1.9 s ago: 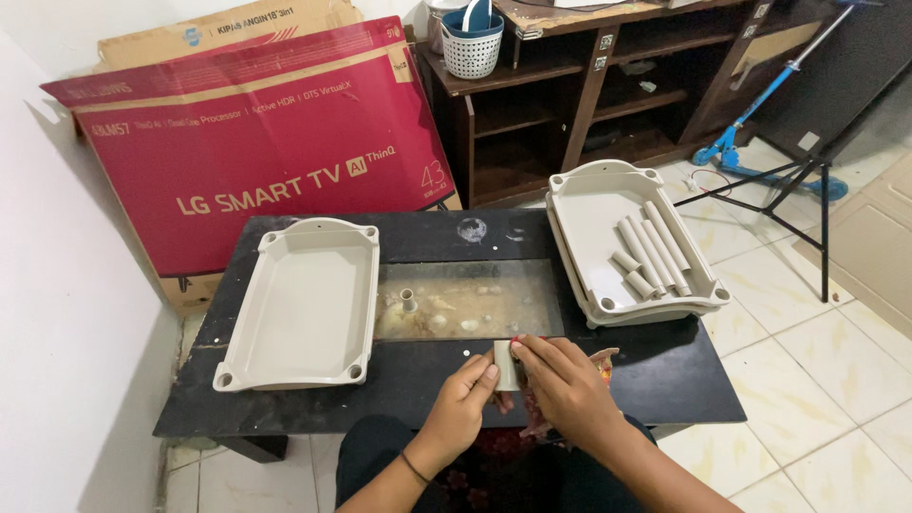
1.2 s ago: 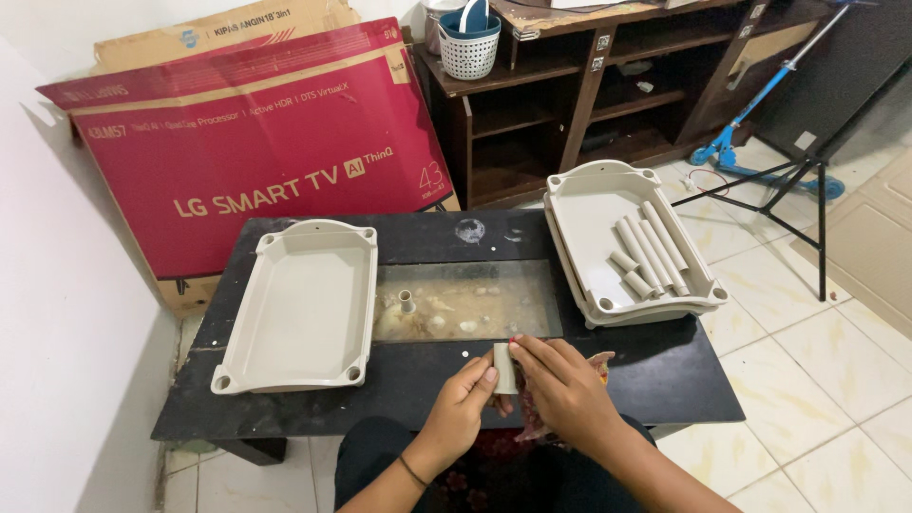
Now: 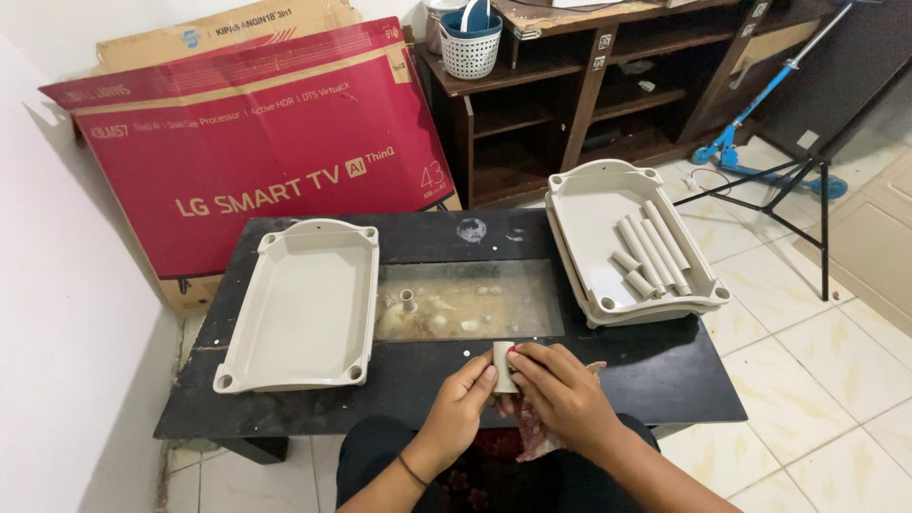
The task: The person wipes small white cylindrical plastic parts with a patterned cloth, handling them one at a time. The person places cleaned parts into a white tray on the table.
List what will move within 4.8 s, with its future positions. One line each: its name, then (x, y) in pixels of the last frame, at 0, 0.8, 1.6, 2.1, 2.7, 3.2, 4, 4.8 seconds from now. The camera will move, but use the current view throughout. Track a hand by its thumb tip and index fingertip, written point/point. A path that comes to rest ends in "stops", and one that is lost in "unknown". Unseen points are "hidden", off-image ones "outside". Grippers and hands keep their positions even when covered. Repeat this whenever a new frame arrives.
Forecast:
red and pink patterned cloth: (534, 425) (538, 428) (535, 438) (538, 444) (539, 445) (544, 436) (545, 441) (541, 445)
left hand: (493, 367)/(515, 353) (499, 374)/(522, 361) (494, 368)/(518, 372) (487, 363)/(511, 366) (486, 364)/(508, 362) (492, 366)/(514, 360) (494, 368)/(512, 366) (490, 367)/(508, 367)
right hand: (518, 378)/(513, 352) (520, 375)/(519, 355) (513, 393)/(507, 372) (513, 394)/(506, 377) (512, 391)/(507, 376) (517, 385)/(514, 366) (512, 392)/(510, 377) (510, 396)/(507, 381)

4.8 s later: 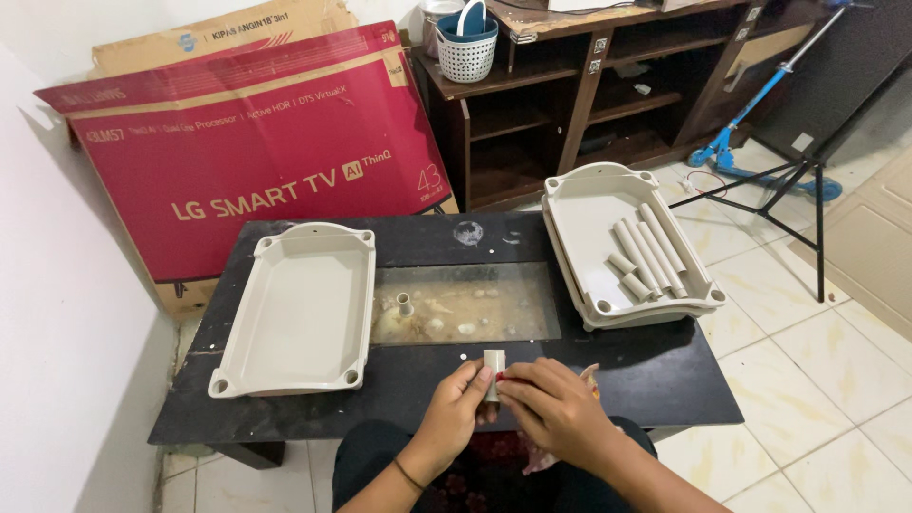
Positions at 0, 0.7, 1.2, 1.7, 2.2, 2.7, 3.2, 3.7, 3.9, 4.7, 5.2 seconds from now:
short white plastic tube: (493, 373) (495, 374) (496, 375) (496, 376) (493, 375) (496, 377) (494, 378) (489, 373) (494, 376) (492, 388) (496, 399)
red and pink patterned cloth: (539, 447) (530, 443) (523, 427) (529, 437) (528, 442) (522, 438) (519, 446) (526, 453) (527, 447) (526, 450) (530, 458)
left hand: (487, 369)/(506, 368) (487, 369)/(510, 374) (488, 367)/(511, 378) (485, 369)/(513, 373) (484, 368)/(508, 378) (484, 372)/(510, 376) (484, 370)/(508, 380) (476, 367)/(504, 364) (481, 370)/(507, 367) (486, 374)/(502, 390) (487, 379)/(501, 378)
right hand: (507, 398)/(504, 383) (507, 393)/(503, 374) (513, 384)/(515, 354) (517, 378)/(509, 362) (513, 381)/(509, 365) (514, 380)/(512, 364) (512, 384)/(513, 367) (509, 394)/(510, 378) (511, 391)/(514, 373) (510, 391)/(512, 373) (508, 394)/(507, 377)

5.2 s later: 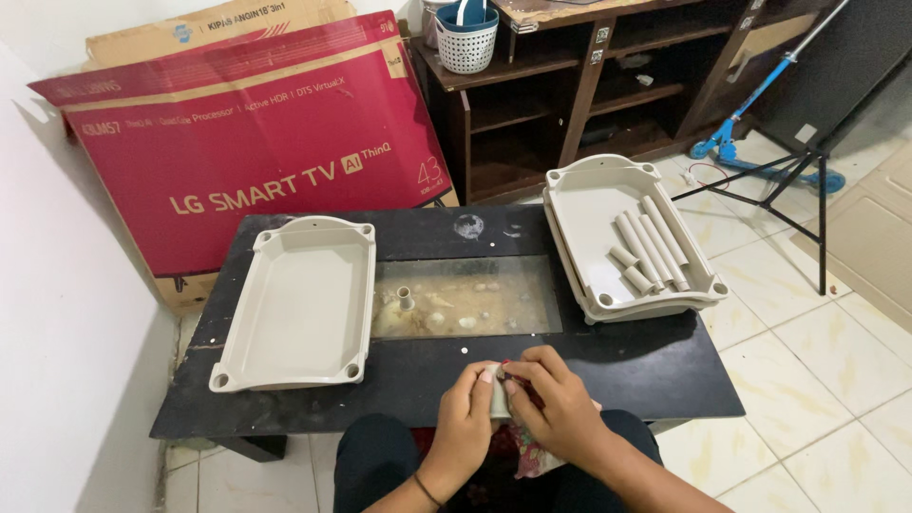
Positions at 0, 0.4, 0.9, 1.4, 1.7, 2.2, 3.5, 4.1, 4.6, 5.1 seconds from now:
short white plastic tube: (497, 392) (492, 383) (510, 381) (505, 378) (501, 374) (501, 374) (503, 377) (500, 373) stops
red and pink patterned cloth: (532, 450) (528, 453) (538, 442) (543, 436) (548, 447) (546, 445) (543, 446) (544, 439) (550, 447) (554, 447)
left hand: (489, 372)/(502, 370) (481, 369)/(482, 356) (522, 413)/(508, 354) (508, 416)/(507, 346) (505, 411)/(501, 342) (509, 413)/(502, 343) (507, 413)/(507, 348) (506, 409)/(504, 347) (509, 406)/(499, 342) (502, 406)/(496, 342)
right hand: (510, 387)/(509, 370) (508, 395)/(505, 376) (526, 370)/(523, 352) (524, 379)/(524, 360) (522, 388)/(519, 370) (522, 384)/(519, 366) (525, 385)/(521, 364) (521, 382)/(520, 364) (514, 398)/(512, 376) (516, 403)/(510, 379)

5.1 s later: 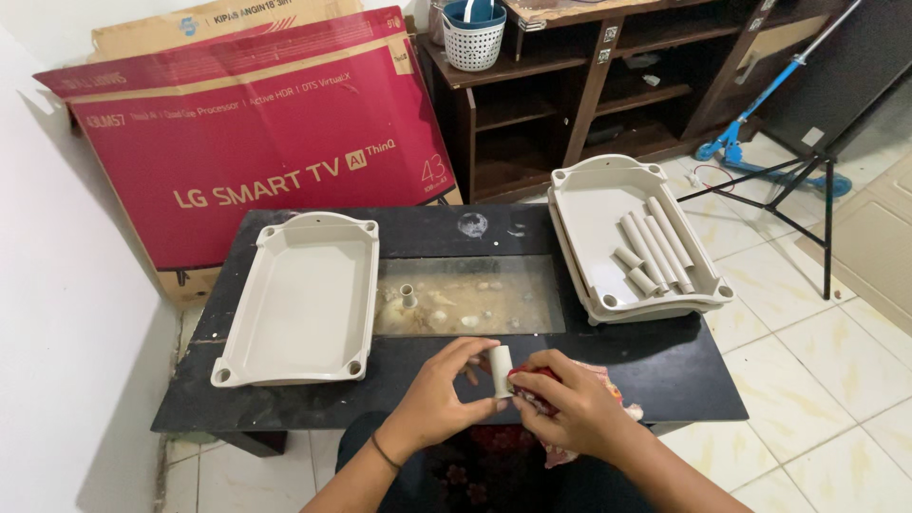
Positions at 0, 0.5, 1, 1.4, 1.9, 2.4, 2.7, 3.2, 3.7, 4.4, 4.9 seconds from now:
short white plastic tube: (502, 370) (510, 378) (502, 370) (506, 373) (508, 374) (510, 381) (514, 386) (502, 364) (505, 371) stops
red and pink patterned cloth: (557, 447) (546, 442) (546, 436) (552, 436) (550, 434) (546, 441) (548, 440) (530, 428) (533, 428) (544, 431) (537, 406)
left hand: (506, 405)/(501, 341) (517, 419)/(505, 348) (506, 404)/(500, 342) (507, 411)/(503, 346) (511, 413)/(506, 345) (513, 420)/(508, 353) (515, 424)/(511, 356) (506, 404)/(497, 337) (507, 412)/(501, 340) stops
right hand: (520, 403)/(514, 378) (521, 382)/(518, 360) (526, 381)/(516, 365) (531, 384)/(523, 369) (532, 374)/(526, 358) (524, 395)/(516, 380) (526, 386)/(520, 370) (520, 380)/(514, 359) (522, 372)/(522, 355) (527, 367)/(528, 347) (520, 378)/(520, 359)

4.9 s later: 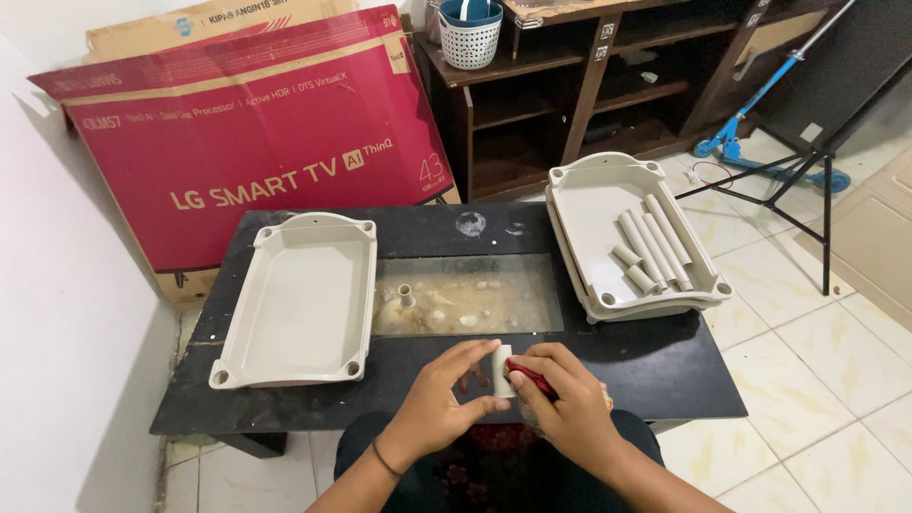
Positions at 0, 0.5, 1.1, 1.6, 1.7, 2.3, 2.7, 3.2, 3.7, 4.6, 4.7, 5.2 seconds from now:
short white plastic tube: (503, 370) (513, 382) (509, 377) (509, 378) (512, 383) (506, 372) (503, 368) (493, 354) (508, 370) (508, 371) stops
red and pink patterned cloth: (533, 405) (543, 375) (537, 380) (543, 413) (549, 418) (542, 432) (524, 425) (506, 414) (551, 434) (557, 437) (562, 440) (561, 445)
left hand: (505, 411)/(498, 341) (512, 420)/(511, 350) (509, 417)/(506, 348) (508, 417)/(506, 348) (510, 420)/(508, 350) (507, 412)/(499, 345) (506, 406)/(496, 341) (501, 391)/(482, 326) (512, 407)/(500, 342) (509, 410)/(499, 342) (514, 418)/(505, 347) (511, 418)/(503, 347)
right hand: (517, 377)/(516, 359) (524, 371)/(522, 352) (515, 384)/(514, 366) (518, 380)/(517, 362) (521, 375)/(520, 356) (519, 384)/(515, 367) (521, 380)/(512, 359) (522, 385)/(504, 346) (536, 369)/(512, 359) (524, 382)/(527, 363) stops

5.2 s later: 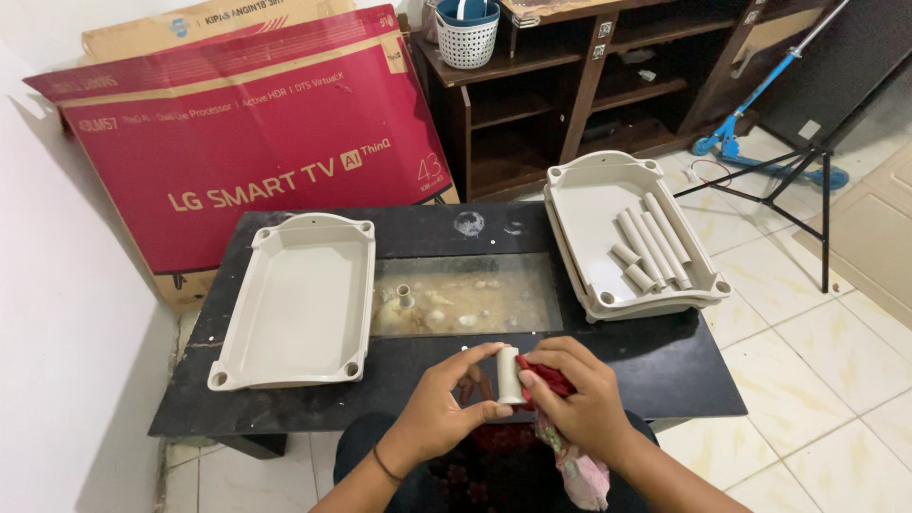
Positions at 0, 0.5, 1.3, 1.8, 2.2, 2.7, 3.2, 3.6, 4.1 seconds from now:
short white plastic tube: (509, 375) (510, 379) (509, 376) (515, 382) (518, 389) (518, 392) (513, 378) (511, 375) (511, 371)
red and pink patterned cloth: (560, 442) (564, 453) (570, 453) (578, 453) (578, 452) (572, 454) (566, 451) (566, 450) (563, 442)
right hand: (526, 375)/(530, 358) (521, 393)/(521, 374) (527, 391)/(521, 374) (529, 380)/(526, 365) (528, 379)/(527, 364) (523, 375)/(522, 359) (527, 376)/(525, 357) (525, 380)/(521, 363) (532, 367)/(528, 351)

